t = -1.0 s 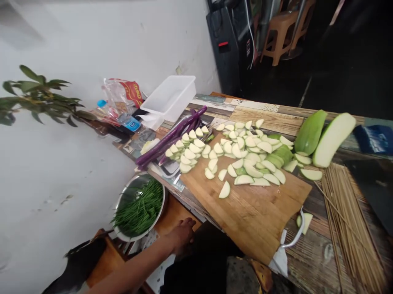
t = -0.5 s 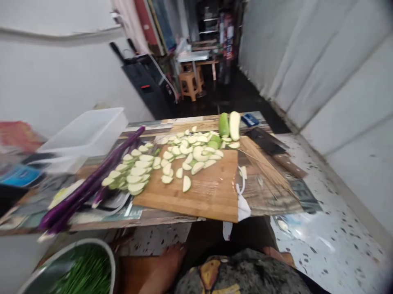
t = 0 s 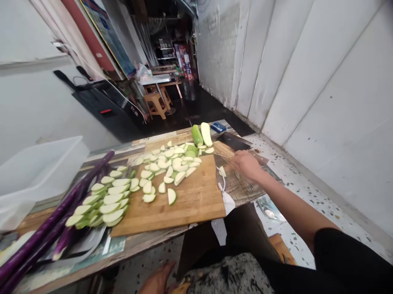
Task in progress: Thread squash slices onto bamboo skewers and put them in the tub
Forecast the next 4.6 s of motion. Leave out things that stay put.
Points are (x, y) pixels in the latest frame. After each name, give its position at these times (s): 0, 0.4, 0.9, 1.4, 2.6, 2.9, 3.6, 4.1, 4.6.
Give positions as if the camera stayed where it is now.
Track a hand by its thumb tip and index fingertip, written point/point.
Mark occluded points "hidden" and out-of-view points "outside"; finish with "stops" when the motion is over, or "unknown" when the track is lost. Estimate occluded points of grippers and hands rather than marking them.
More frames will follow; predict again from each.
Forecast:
bamboo skewer: hidden hidden hidden (235, 158) (191, 194) (191, 194) (191, 190) (194, 188) (193, 188)
half-moon squash slice: (172, 196) (172, 196) (173, 194) (171, 185) (175, 184) (174, 182) (178, 177) (181, 172) (183, 173)
left hand: (173, 287)/(182, 266) (173, 240)/(175, 236) (173, 197)/(173, 184) (166, 185)/(172, 177) (169, 179)/(169, 174) (170, 178)/(171, 174) (173, 173)/(173, 170) (176, 170)/(178, 168) (178, 171)/(179, 169)
right hand: (234, 163)/(236, 167) (228, 157)/(229, 159) (236, 157)/(239, 160) (233, 156)/(227, 155) (212, 209)/(199, 199) (212, 209)/(199, 199) (204, 200)/(196, 196) (204, 198)/(196, 195) (203, 198)/(195, 195)

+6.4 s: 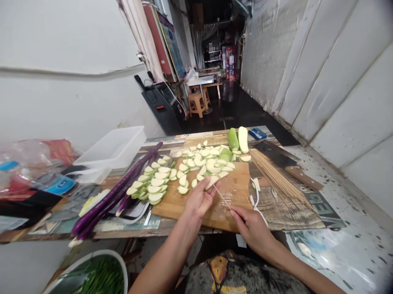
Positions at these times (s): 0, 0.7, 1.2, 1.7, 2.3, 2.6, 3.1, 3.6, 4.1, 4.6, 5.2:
bamboo skewer: (223, 199) (225, 189) (221, 191) (218, 197) stops
half-moon squash slice: (212, 182) (228, 195) (225, 198) (227, 207) (226, 208) stops
half-moon squash slice: hidden hidden (187, 174) (198, 173) (201, 175) (200, 176) (200, 176) (201, 176) (202, 179) (205, 177) (208, 179)
left hand: (211, 179)/(211, 176) (196, 182)/(189, 174) (189, 177)/(186, 176) (196, 172)/(196, 171) (197, 174)/(199, 172) (198, 174)/(198, 172) (198, 174)/(199, 172) (198, 174)/(198, 173) (200, 177)/(202, 176) (201, 174)/(203, 173) (204, 175)/(206, 174)
right hand: (233, 211)/(226, 213) (231, 202)/(226, 203) (230, 204)/(224, 207) (233, 215)/(227, 220) (232, 216)/(226, 221) (232, 216)/(227, 223) (233, 217)/(229, 225) (233, 218)/(229, 228) (231, 219)/(227, 228) stops

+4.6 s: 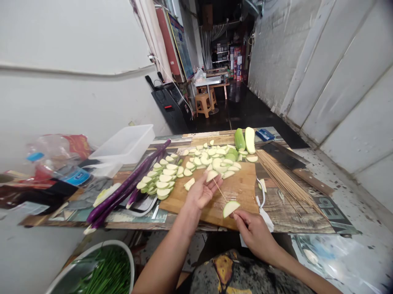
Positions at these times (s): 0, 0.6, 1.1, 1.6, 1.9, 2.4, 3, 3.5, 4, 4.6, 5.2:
half-moon squash slice: (231, 208) (231, 209) (230, 209) (229, 206) (229, 205) (229, 201) (230, 199) (230, 199) (230, 200) (229, 205) (229, 203)
half-moon squash slice: (212, 176) (214, 177) (214, 178) (217, 183) (217, 182) (221, 187) (224, 191) (224, 191) (224, 191) (222, 197) (222, 195)
narrow squash slice: hidden hidden hidden hidden hidden hidden hidden hidden hidden (202, 174) (200, 190)
left hand: (207, 172)/(210, 171) (211, 173)/(213, 172) (212, 174)/(213, 174) (214, 178)/(214, 177) (214, 179)/(214, 179) (220, 184)/(220, 184) (192, 189)/(190, 182) (189, 192)/(195, 184) (203, 183)/(199, 183) (201, 173)/(200, 171) (195, 184)/(196, 183)
right hand: (235, 215)/(232, 224) (236, 214)/(234, 226) (235, 215)/(232, 224) (233, 212)/(230, 222) (232, 211)/(230, 221) (232, 208)/(229, 215) (234, 205)/(230, 211) (234, 206)/(230, 212) (234, 206)/(229, 211) (234, 212)/(229, 217) (235, 210)/(229, 213)

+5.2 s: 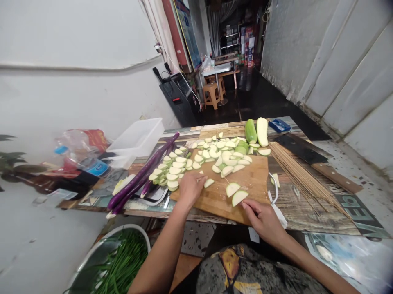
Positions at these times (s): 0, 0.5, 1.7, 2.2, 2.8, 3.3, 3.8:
small squash slice: hidden (202, 172) (214, 165) (216, 164) (218, 165) stops
left hand: (204, 177)/(205, 176) (202, 176)/(202, 176) (212, 165)/(212, 163) (215, 163)/(213, 162) (217, 164)/(214, 162) stops
right hand: (245, 205)/(239, 208) (246, 205)/(239, 208) (247, 209)/(240, 212) (248, 209)/(241, 211) (247, 209)/(242, 215) (246, 209)/(241, 214) (247, 211)/(242, 217)

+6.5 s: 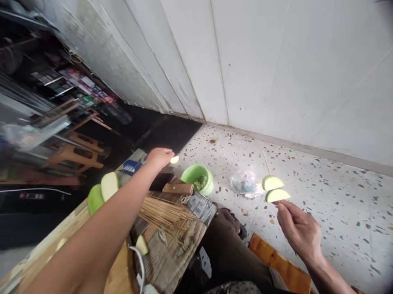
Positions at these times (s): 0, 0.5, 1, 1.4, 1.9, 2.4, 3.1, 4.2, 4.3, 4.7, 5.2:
bamboo skewer: (270, 175) (209, 218) (120, 281) outside outside outside outside outside outside outside outside
half-moon squash slice: (278, 195) (219, 238) outside outside outside outside outside outside outside outside outside
half-moon squash slice: (273, 183) (212, 224) (124, 284) outside outside outside outside outside outside outside outside
left hand: (171, 150)/(171, 148) outside/(6, 253) outside outside outside outside outside outside outside outside outside

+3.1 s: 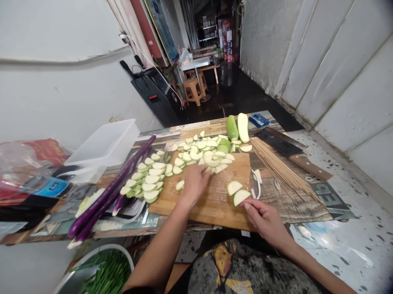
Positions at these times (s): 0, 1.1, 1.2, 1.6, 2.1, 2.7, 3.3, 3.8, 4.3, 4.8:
bamboo skewer: (233, 185) (223, 192) (223, 192) (223, 192) (223, 191) stops
half-moon squash slice: (241, 197) (236, 208) (237, 208) (236, 208) (236, 208) (236, 208) (233, 207) (233, 206) stops
half-moon squash slice: (234, 188) (227, 199) (228, 198) (228, 199) (227, 199) (227, 198) (226, 196) stops
half-moon squash slice: (208, 170) (203, 168) (204, 168) (205, 170) (206, 171) (209, 172) (212, 170) (214, 171) (214, 173) (217, 177)
left hand: (210, 172)/(210, 174) (202, 169)/(202, 163) (202, 169)/(202, 165) (202, 169)/(203, 168) (204, 169)/(205, 168) (208, 170)/(208, 169) (208, 166)/(210, 164) (211, 167)/(212, 166) (212, 169)/(213, 168) (215, 173)/(216, 172)
right hand: (246, 205)/(240, 209) (242, 217)/(237, 220) (242, 218)/(237, 220) (242, 218)/(237, 220) (242, 217)/(236, 219) (243, 216)/(238, 223) (239, 215)/(235, 222) stops

